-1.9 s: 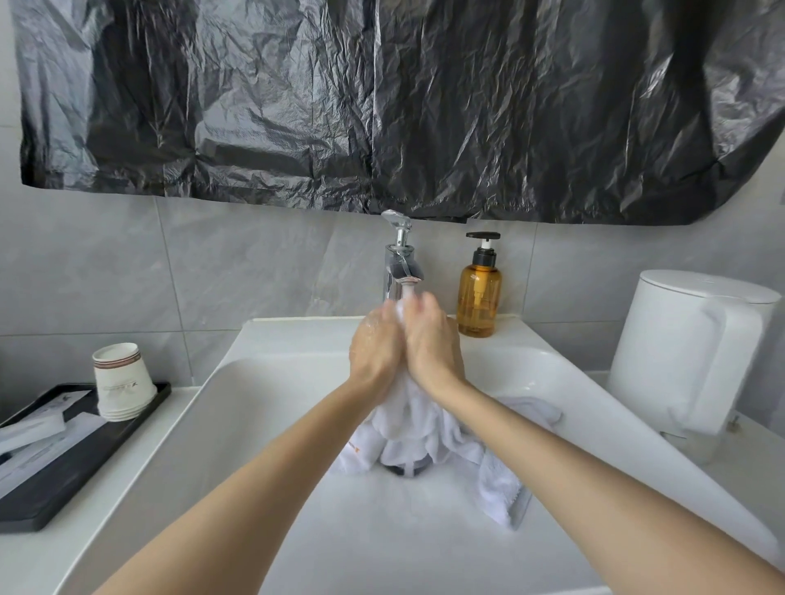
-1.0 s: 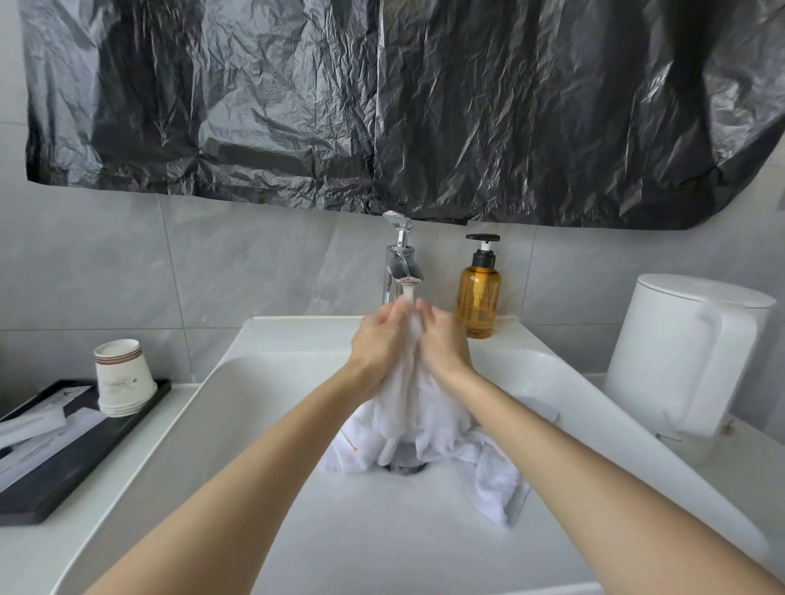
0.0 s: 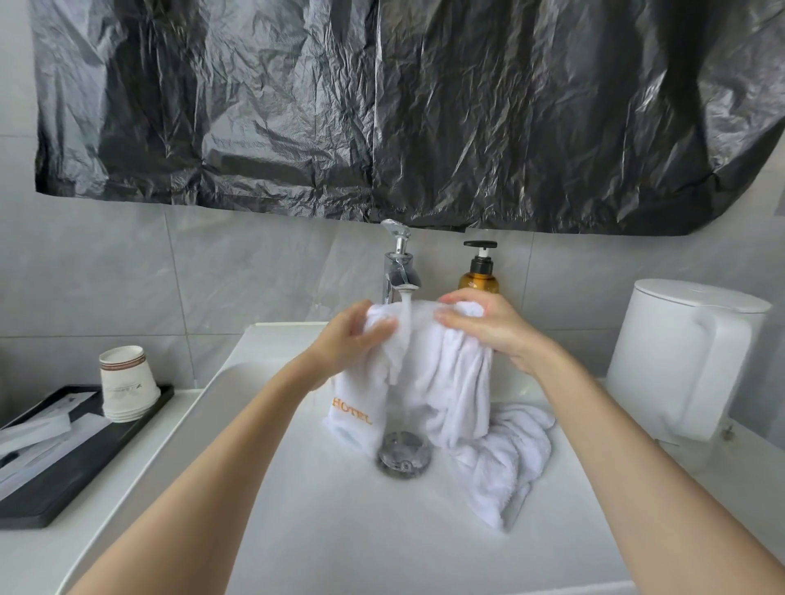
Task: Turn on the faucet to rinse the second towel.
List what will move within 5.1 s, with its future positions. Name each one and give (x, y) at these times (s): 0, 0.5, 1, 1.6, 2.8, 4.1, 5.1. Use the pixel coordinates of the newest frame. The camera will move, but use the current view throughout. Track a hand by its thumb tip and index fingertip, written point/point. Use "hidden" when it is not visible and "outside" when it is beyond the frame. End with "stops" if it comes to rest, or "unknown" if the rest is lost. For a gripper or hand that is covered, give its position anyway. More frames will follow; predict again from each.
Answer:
white hotel towel: (439, 380) (432, 372) (429, 379) (403, 430) (439, 390) (455, 392) (438, 425)
left hand: (400, 320)/(376, 332) (369, 331)/(370, 337) (360, 285)/(363, 298) (378, 309)/(387, 323) (382, 308)/(369, 310) (375, 318)/(385, 316) (383, 300)/(381, 329)
right hand: (434, 312)/(436, 306) (451, 311)/(455, 290) (418, 302)/(434, 313) (381, 310)/(385, 333) (415, 342)/(421, 335) (452, 294)/(450, 285) (381, 327)/(407, 313)

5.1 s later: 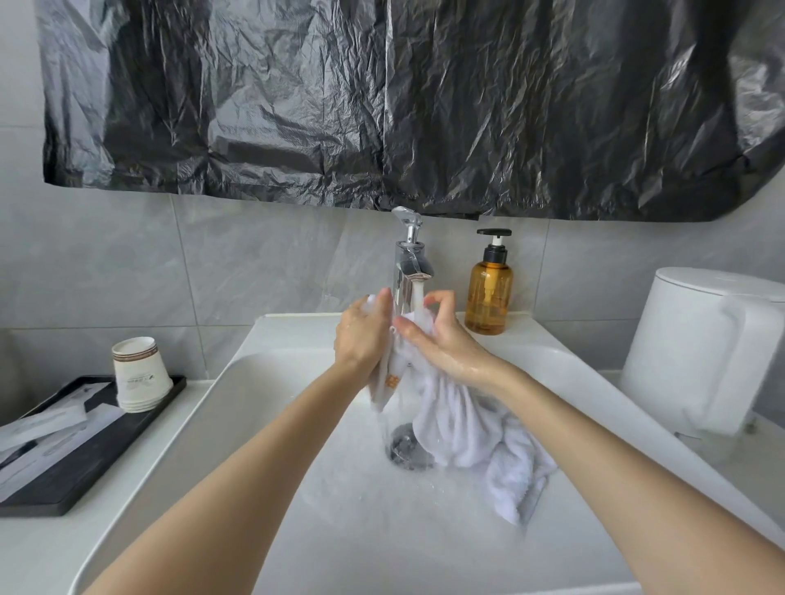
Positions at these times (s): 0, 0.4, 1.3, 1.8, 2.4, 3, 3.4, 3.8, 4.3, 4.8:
white hotel towel: (451, 417) (465, 398) (470, 421) (455, 397) (447, 406) (475, 390) (444, 398) (441, 410) (466, 399) (473, 393)
left hand: (395, 290)/(392, 320) (404, 290)/(406, 287) (412, 321)/(409, 336) (446, 317)/(433, 312) (407, 285)/(392, 300) (403, 349)/(400, 338) (398, 294)/(399, 308) (401, 282)/(409, 319) (413, 287)/(405, 311) (412, 330)/(402, 315)
right hand: (393, 317)/(419, 304) (428, 302)/(437, 296) (432, 312)/(436, 333) (442, 276)/(445, 300) (386, 334)/(408, 305) (433, 312)/(444, 290) (424, 298)/(411, 297) (413, 285)/(407, 317) (405, 331)/(408, 315) (436, 320)/(423, 325)

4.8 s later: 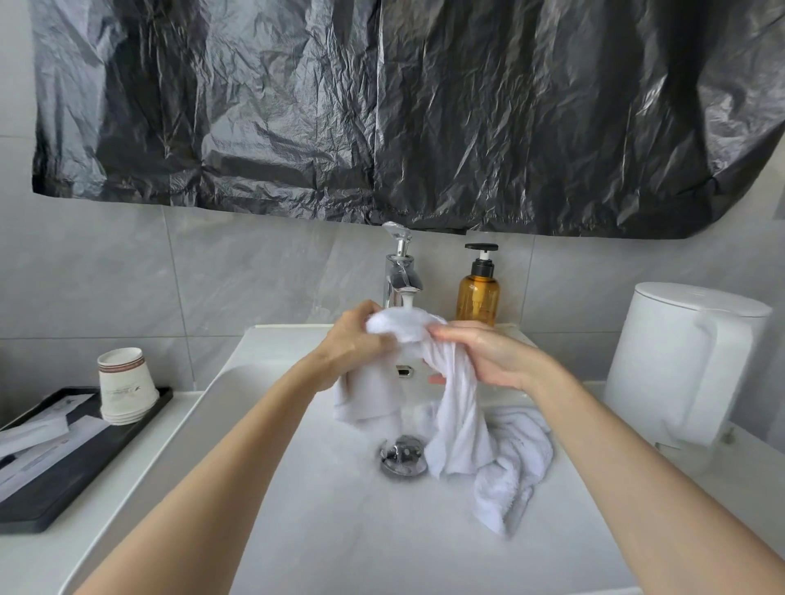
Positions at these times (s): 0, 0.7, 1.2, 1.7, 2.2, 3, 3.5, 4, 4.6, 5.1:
white hotel towel: (460, 405) (417, 421) (437, 406) (436, 427) (448, 415) (436, 428) (436, 420) (443, 380) (436, 408) (439, 414)
left hand: (401, 342)/(392, 327) (364, 316)/(371, 301) (397, 333)/(410, 329) (400, 312)/(402, 334) (432, 346)/(414, 328) (402, 309)/(417, 328) (378, 300)/(379, 324) (314, 288)/(319, 307) (341, 290)/(346, 317) (378, 296)/(379, 319)
right hand: (424, 333)/(412, 337) (372, 375)/(374, 351) (423, 319)/(407, 308) (410, 307)/(402, 330) (430, 299)/(426, 325) (408, 308)/(409, 339) (383, 348)/(408, 330) (416, 310)/(402, 315) (377, 339)/(384, 348) (413, 312)/(415, 308)

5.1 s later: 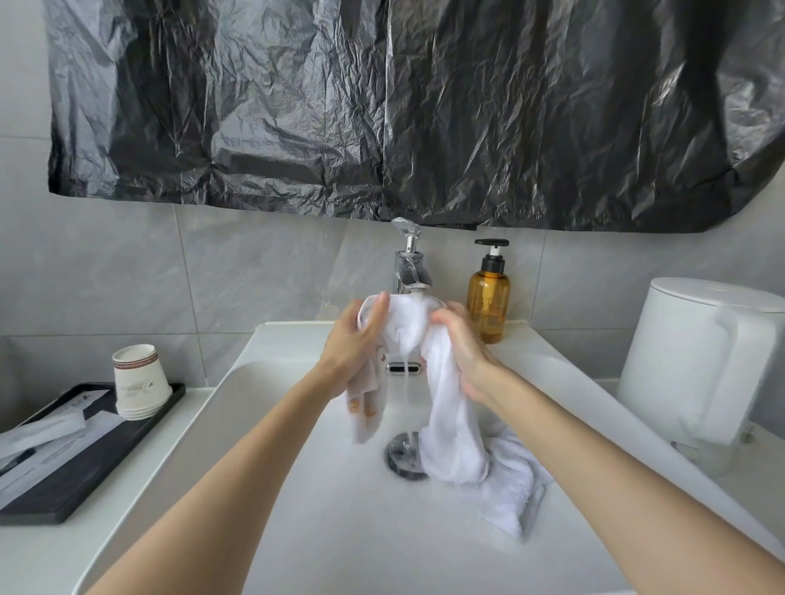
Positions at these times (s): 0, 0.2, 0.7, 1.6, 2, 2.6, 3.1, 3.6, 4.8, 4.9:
white hotel towel: (449, 411) (443, 423) (453, 423) (449, 415) (445, 430) (443, 426) (467, 400) (442, 428) (430, 401) (431, 400)
left hand: (387, 293)/(389, 315) (386, 291)/(396, 302) (384, 299)/(378, 320) (390, 296)/(400, 325) (403, 312)/(400, 328) (370, 304)/(378, 324) (372, 298)/(376, 317) (400, 303)/(411, 313) (344, 316)/(335, 321) (347, 332)/(341, 324)
right hand: (423, 309)/(424, 305) (409, 300)/(406, 309) (402, 317)/(405, 328) (434, 329)/(423, 335) (408, 307)/(403, 322) (386, 318)/(404, 308) (436, 324)/(433, 323) (408, 301)/(399, 310) (388, 339)/(396, 336) (389, 329)/(399, 335)

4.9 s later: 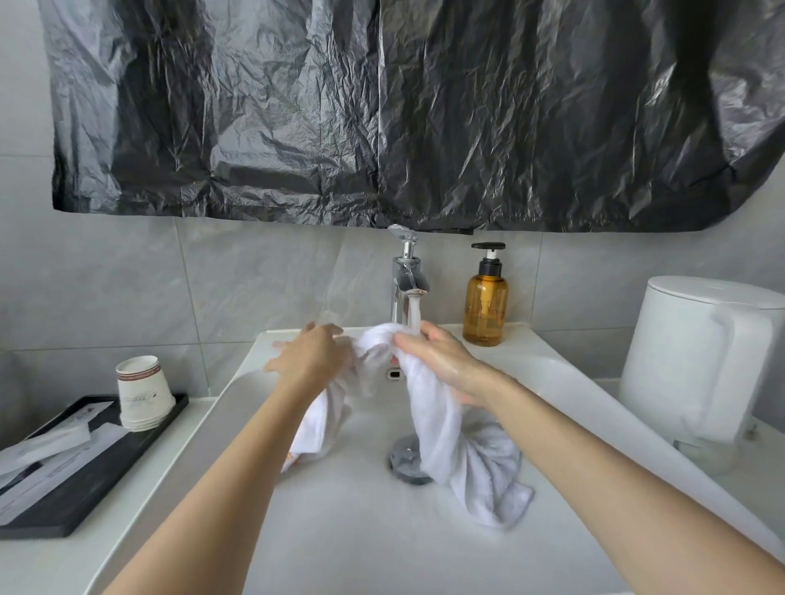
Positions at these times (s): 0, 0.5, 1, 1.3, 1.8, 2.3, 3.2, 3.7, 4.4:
white hotel towel: (432, 405) (446, 410) (434, 386) (432, 396) (402, 429) (393, 420) (399, 437) (385, 441) (389, 431)
left hand: (346, 339)/(341, 331) (423, 316)/(427, 350) (383, 293)/(350, 329) (376, 306)/(382, 313) (400, 312)/(399, 353) (373, 311)/(379, 342) (409, 306)/(411, 330) (403, 330)/(407, 348) (400, 315)/(403, 319)
right hand: (387, 335)/(399, 341) (422, 311)/(415, 331) (419, 340)/(407, 327) (417, 325)/(414, 329) (412, 310)/(402, 341) (385, 372)/(414, 352) (415, 309)/(412, 322) (414, 315)/(422, 339) (438, 331)/(434, 331)

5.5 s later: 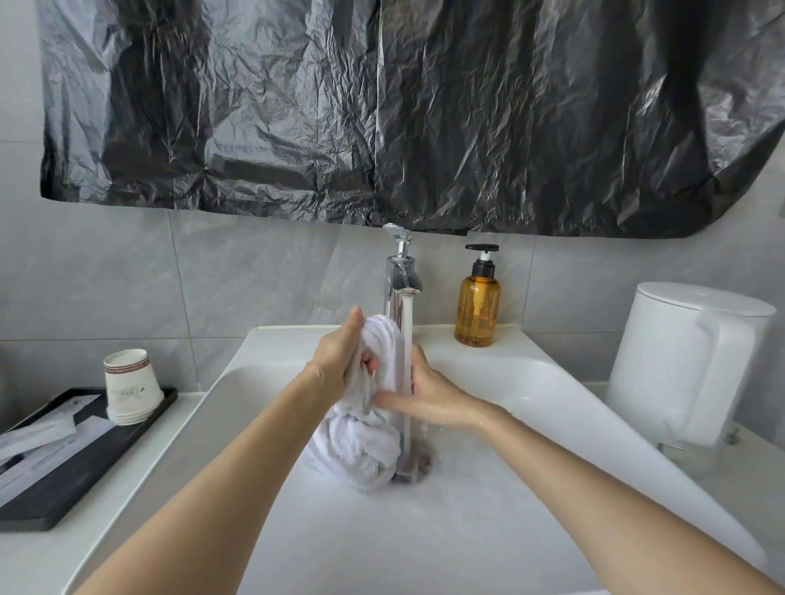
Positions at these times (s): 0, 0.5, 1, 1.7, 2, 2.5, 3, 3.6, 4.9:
white hotel towel: (365, 415) (374, 414) (368, 432) (363, 412) (367, 430) (369, 414) (371, 437) (362, 410) (370, 431)
left hand: (363, 306)/(371, 347) (373, 315)/(382, 325) (394, 320)/(400, 346) (411, 319)/(389, 322) (418, 367)/(402, 327) (402, 321)/(412, 322) (388, 320)/(398, 347) (363, 323)/(377, 334) (402, 354)/(395, 338)
right hand: (362, 396)/(388, 345) (406, 321)/(390, 323) (404, 323)/(407, 361) (418, 337)/(415, 322) (442, 333)/(444, 337) (413, 312)/(401, 308) (400, 321)/(392, 353) (406, 326)/(399, 318) (464, 316)/(458, 330)

